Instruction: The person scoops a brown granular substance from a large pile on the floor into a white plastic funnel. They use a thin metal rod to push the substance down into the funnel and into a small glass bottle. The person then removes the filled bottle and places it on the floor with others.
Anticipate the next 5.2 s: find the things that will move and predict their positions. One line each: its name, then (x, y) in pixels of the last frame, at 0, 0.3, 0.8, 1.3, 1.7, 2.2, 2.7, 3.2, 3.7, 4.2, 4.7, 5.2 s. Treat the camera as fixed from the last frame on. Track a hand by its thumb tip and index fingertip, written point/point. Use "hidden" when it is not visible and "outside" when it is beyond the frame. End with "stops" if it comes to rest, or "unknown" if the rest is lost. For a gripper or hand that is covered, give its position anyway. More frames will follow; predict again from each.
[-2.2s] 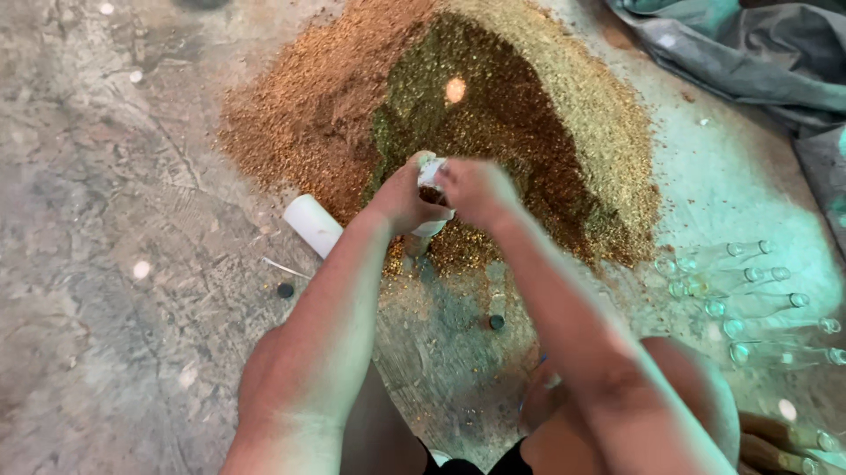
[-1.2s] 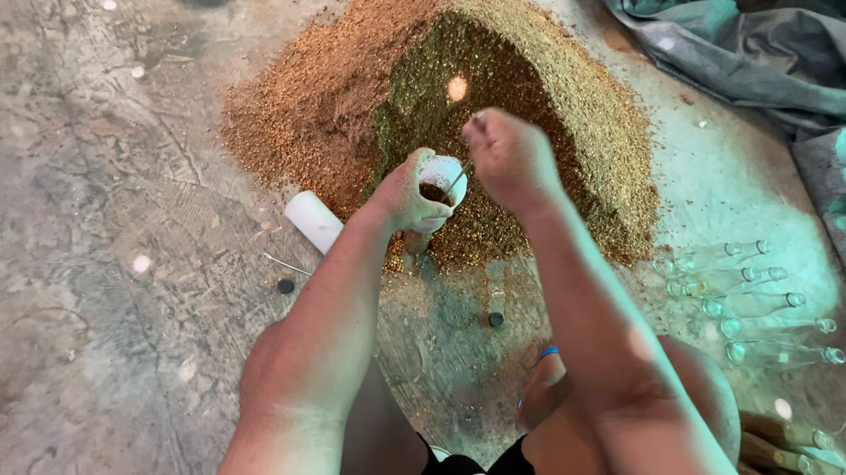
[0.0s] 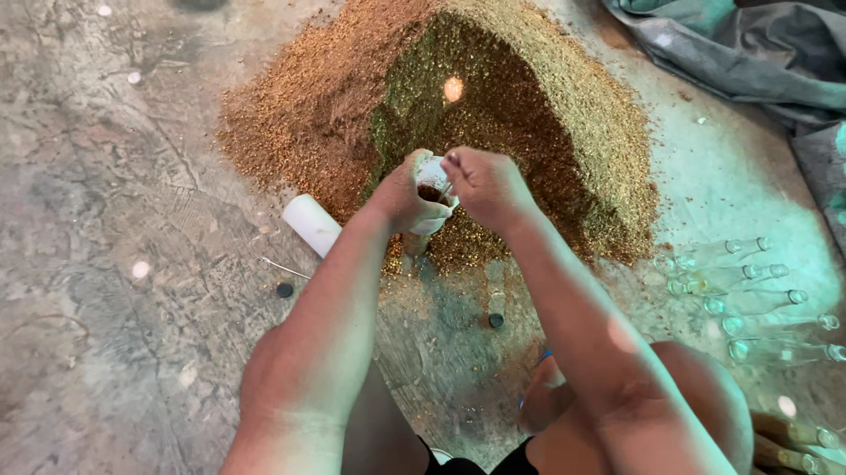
white plastic funnel: (434, 195) (431, 196) (432, 191) (431, 183) (435, 187) (435, 186) (441, 190) (446, 178) (442, 172) (447, 169) (465, 188) (473, 196)
thin metal rod with loop handle: (444, 182) (464, 172) (512, 148) (649, 161) (512, 233) (459, 261) (461, 251) (465, 236) stops
small glass bottle: (414, 245) (414, 245) (414, 245) (414, 245) (414, 245) hidden hidden hidden hidden (427, 233) stops
left hand: (459, 218)/(437, 159) (455, 216)/(439, 166) (440, 210)/(428, 158) (442, 193)/(427, 157) (452, 200)/(426, 150) (451, 206)/(431, 156) (461, 200)/(445, 155) (455, 199)/(434, 150) (476, 185)/(455, 146) (442, 228)/(427, 220) (432, 232)/(429, 226) (434, 232)/(428, 226)
right hand: (448, 164)/(449, 179) (445, 179)/(449, 189) (567, 82)/(549, 93) (796, 95)/(761, 103) (548, 206)/(538, 206) (485, 260)/(489, 275) (458, 203)/(458, 214) (482, 118)/(482, 97) (454, 174)/(438, 157) (452, 169)/(460, 179) (460, 176)/(467, 178) (485, 266)/(511, 255)

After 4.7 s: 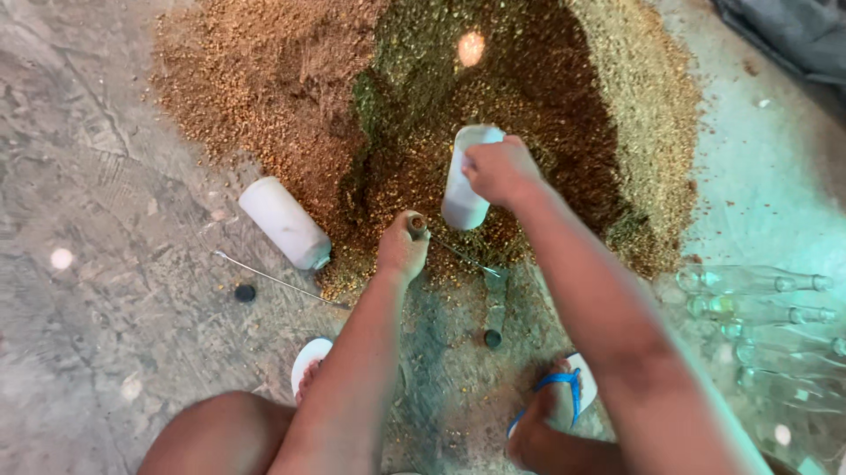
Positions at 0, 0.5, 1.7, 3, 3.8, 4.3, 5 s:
white plastic funnel: (469, 178) (479, 188) (458, 196) stops
small glass bottle: (414, 234) (412, 230) (429, 260) (533, 268) (524, 266) (531, 270) (530, 269)
left hand: (425, 232)/(422, 223) (427, 230)/(421, 221) (445, 265)/(439, 254) (526, 252)/(518, 233) (508, 263)/(502, 249) (538, 253)/(530, 266) (518, 244)/(523, 259)
right hand: (465, 167)/(474, 170) (485, 274)/(516, 261) (442, 200)/(477, 168) (526, 272)/(540, 266) (534, 263)/(543, 254) (523, 271)/(537, 255) (529, 267)/(541, 260)

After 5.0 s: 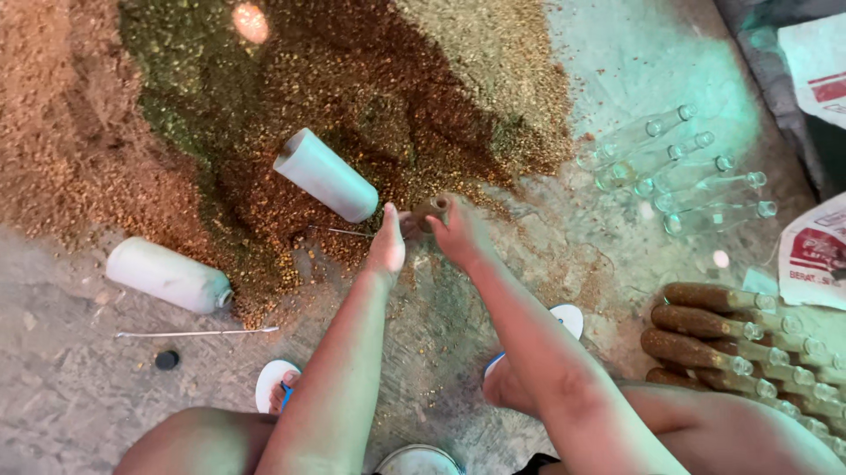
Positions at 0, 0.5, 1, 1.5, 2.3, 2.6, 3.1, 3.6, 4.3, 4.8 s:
small glass bottle: (422, 216) (418, 222) (415, 225) (417, 226) (363, 222) (266, 251) (220, 237) (259, 225) (246, 227) (258, 225)
left hand: (394, 199)/(416, 209) (387, 202)/(411, 213) (373, 206)/(399, 212) (370, 207)/(391, 214) (380, 250)/(351, 204) (291, 260)/(267, 247) (246, 239)/(228, 237) (268, 245)/(256, 235) (256, 242)/(237, 228) (267, 246)/(249, 229)
right hand: (426, 214)/(437, 203) (421, 223)/(433, 207) (420, 222)/(432, 206) (421, 227)/(431, 210) (352, 233)/(357, 206) (351, 264)/(354, 258) (265, 209)/(260, 216) (287, 182)/(256, 153) (282, 221)/(283, 230) (303, 185)/(294, 174)

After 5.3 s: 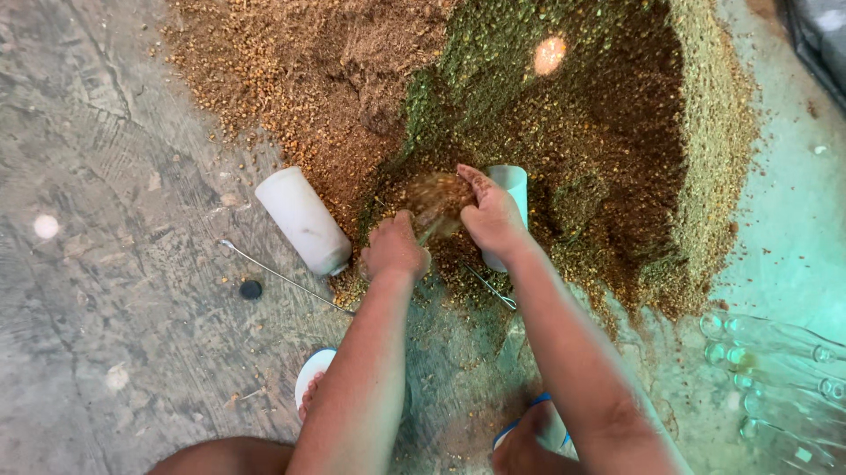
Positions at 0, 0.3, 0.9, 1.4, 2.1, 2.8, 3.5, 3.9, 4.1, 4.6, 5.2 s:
small glass bottle: (426, 230) (426, 231) (414, 221) (418, 216) (432, 215) (492, 226) (562, 309) (568, 303) (566, 305) (551, 313) (568, 318)
left hand: (413, 247)/(408, 222) (422, 250)/(411, 224) (419, 246)/(402, 220) (409, 239)/(403, 216) (431, 239)/(421, 208) (493, 241)/(495, 214) (570, 326)/(572, 307) (572, 321)/(568, 292) (571, 323)/(572, 297) (544, 306)/(542, 286) (559, 307)/(556, 291)
right hand: (473, 219)/(461, 169) (457, 219)/(448, 200) (436, 195)/(435, 197) (458, 194)/(447, 167) (474, 208)/(456, 196) (486, 224)/(502, 210) (562, 305)/(571, 302) (556, 306)/(570, 296) (557, 309)/(572, 299) (553, 318)/(567, 306) (571, 319)/(588, 313)

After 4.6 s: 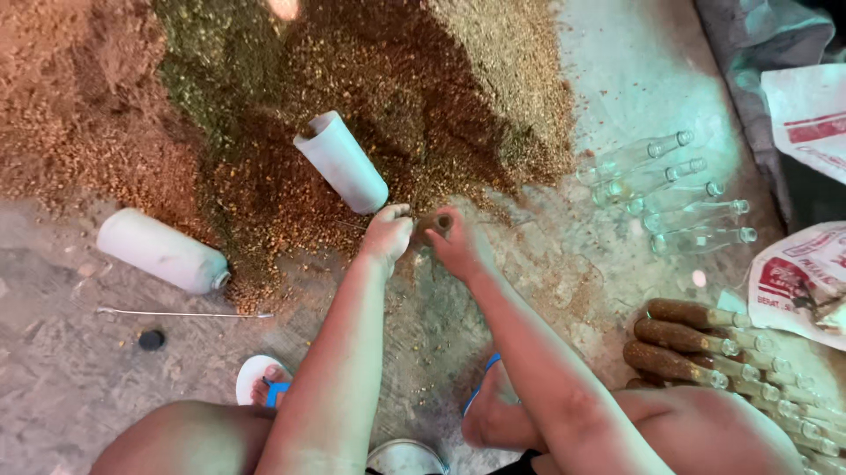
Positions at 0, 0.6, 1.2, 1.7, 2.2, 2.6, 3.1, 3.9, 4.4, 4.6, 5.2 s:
small glass bottle: (427, 226) (443, 223) (431, 229) (432, 232) (385, 198) (290, 235) (222, 201) (271, 200) (272, 198) (277, 199) (264, 200)
left hand: (415, 222)/(413, 207) (427, 216)/(426, 205) (410, 216)/(408, 207) (408, 224)/(406, 212) (407, 226)/(387, 193) (324, 241)/(297, 228) (249, 211)/(211, 199) (280, 226)/(258, 204) (282, 220)/(255, 198) (287, 222)/(259, 201) (275, 218)/(250, 200)
right hand: (428, 228)/(438, 213) (444, 222)/(458, 210) (435, 235)/(447, 221) (439, 230)/(447, 217) (418, 194)/(420, 158) (336, 172)/(268, 166) (320, 239)/(331, 221) (291, 168)/(271, 137) (290, 162)/(263, 126) (272, 160)/(264, 151) (293, 169)/(298, 168)

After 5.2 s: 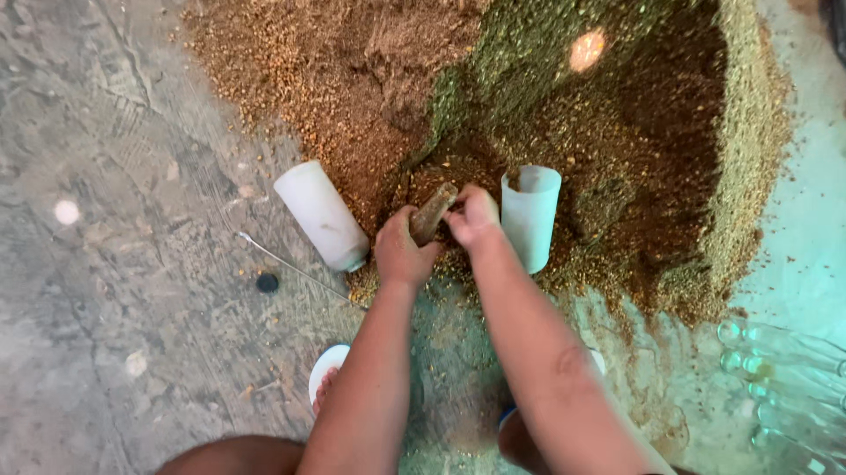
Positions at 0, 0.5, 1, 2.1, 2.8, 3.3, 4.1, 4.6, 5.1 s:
small glass bottle: (428, 219) (432, 221) (437, 218) (428, 218) (443, 215) (456, 224) (596, 311) (580, 327) (578, 331)
left hand: (432, 242)/(415, 211) (433, 245)/(415, 213) (440, 240)/(421, 208) (430, 245)/(407, 214) (443, 240)/(427, 208) (460, 246)/(448, 213) (581, 344)/(589, 290) (574, 341)/(572, 317) (572, 339)/(571, 314)
right hand: (456, 192)/(455, 189) (481, 209)/(466, 163) (483, 213)/(467, 190) (476, 189)/(478, 176) (492, 214)/(469, 198) (501, 219)/(479, 209) (584, 307)/(600, 295) (573, 329)/(585, 322) (570, 334)/(584, 322)

